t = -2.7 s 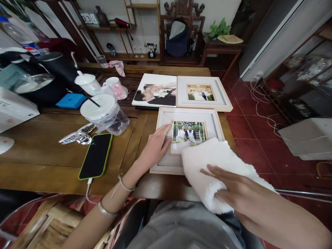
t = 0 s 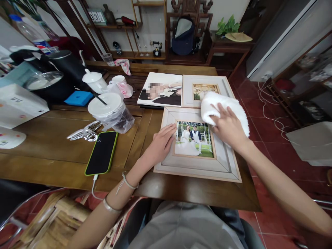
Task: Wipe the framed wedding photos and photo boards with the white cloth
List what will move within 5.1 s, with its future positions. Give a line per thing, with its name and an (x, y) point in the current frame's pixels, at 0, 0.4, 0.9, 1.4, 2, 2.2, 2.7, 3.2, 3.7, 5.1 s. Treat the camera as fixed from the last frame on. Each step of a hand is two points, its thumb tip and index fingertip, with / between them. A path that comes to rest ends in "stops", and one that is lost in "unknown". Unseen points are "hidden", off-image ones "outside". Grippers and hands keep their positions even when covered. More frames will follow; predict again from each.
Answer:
white cloth: (223, 114) (217, 123) (208, 159) (220, 111) (220, 157) (210, 171) (212, 131) (211, 112) (208, 177) (213, 153)
left hand: (174, 137)/(180, 129) (174, 137)/(180, 128) (174, 137)/(180, 129) (173, 137)/(179, 128) (174, 137)/(179, 128) (174, 137)/(179, 128) (173, 138)/(179, 129) (173, 138)/(180, 129) (173, 138)/(179, 129) (165, 140)/(178, 128)
right hand: (215, 125)/(206, 117) (210, 139)/(200, 132) (212, 183)/(194, 178) (213, 123)/(204, 115) (226, 186)/(206, 182) (233, 199)/(209, 198) (210, 145)/(198, 141) (206, 124)/(195, 119) (215, 205)/(193, 201) (208, 174)/(193, 166)

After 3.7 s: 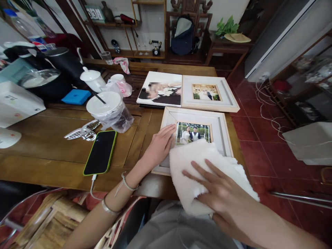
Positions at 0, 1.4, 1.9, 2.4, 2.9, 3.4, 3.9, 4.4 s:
white cloth: (207, 176) (213, 153) (211, 115) (201, 170) (211, 134) (195, 139) (232, 147) (195, 82)
left hand: (173, 138)/(179, 129) (165, 140)/(178, 128) (166, 140)/(178, 128) (168, 139)/(178, 127) (167, 139)/(179, 128) (174, 135)/(177, 121) (176, 141)/(181, 130) (175, 138)/(181, 130)
right hand: (215, 204)/(193, 201) (207, 173)/(193, 166) (198, 130)/(191, 121) (206, 199)/(190, 195) (203, 145)/(191, 137) (187, 162)/(175, 157) (235, 149)/(222, 132) (190, 114)/(183, 119)

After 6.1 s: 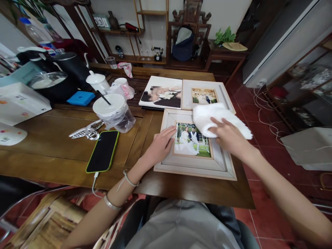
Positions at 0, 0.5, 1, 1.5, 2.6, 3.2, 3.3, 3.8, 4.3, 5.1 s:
white cloth: (218, 120) (221, 118) (210, 174) (215, 130) (210, 145) (211, 135) (211, 149) (216, 130) (212, 119) (210, 145)
right hand: (222, 135)/(208, 134) (226, 134)/(217, 130) (239, 200)/(217, 198) (212, 146)/(201, 138) (212, 160)/(199, 153) (207, 154)/(195, 148) (212, 169)/(195, 164) (221, 147)/(206, 143) (211, 136)/(199, 132) (222, 168)/(207, 167)

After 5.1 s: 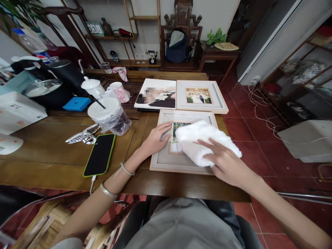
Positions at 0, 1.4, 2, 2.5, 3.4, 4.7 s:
white cloth: (205, 142) (209, 114) (202, 162) (201, 133) (229, 150) (216, 116)
right hand: (217, 164)/(202, 163) (204, 127)/(195, 120) (220, 185)/(198, 188) (190, 148)/(183, 137) (233, 171)/(225, 175) (214, 130)/(205, 128)

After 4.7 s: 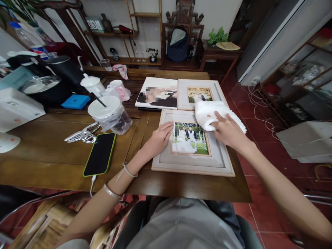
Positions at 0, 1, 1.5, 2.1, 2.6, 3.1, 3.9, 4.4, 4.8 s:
white cloth: (218, 116) (212, 121) (212, 127) (215, 149) (213, 121) (213, 155) (221, 157) (228, 117) (208, 118)
right hand: (216, 130)/(207, 128) (212, 137)/(203, 135) (212, 145)/(204, 143) (216, 169)/(204, 165) (206, 136)/(197, 130) (206, 180)/(193, 170) (211, 179)/(202, 174) (227, 141)/(221, 143) (209, 134)/(199, 131)

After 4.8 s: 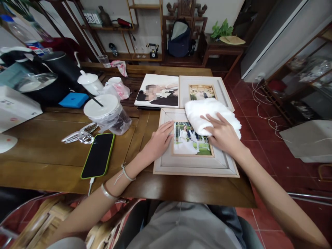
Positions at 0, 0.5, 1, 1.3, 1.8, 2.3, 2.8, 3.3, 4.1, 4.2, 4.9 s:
white cloth: (212, 118) (205, 169) (215, 110) (208, 134) (208, 139) (210, 125) (208, 152) (207, 117) (218, 124) (218, 117) (209, 163)
right hand: (212, 135)/(202, 131) (210, 198)/(201, 199) (212, 126)/(202, 124) (213, 154)/(195, 151) (213, 157)/(198, 157) (207, 143)/(196, 140) (204, 176)/(194, 169) (198, 132)/(190, 127) (205, 134)/(200, 127) (204, 124)/(201, 116) (215, 194)/(202, 191)

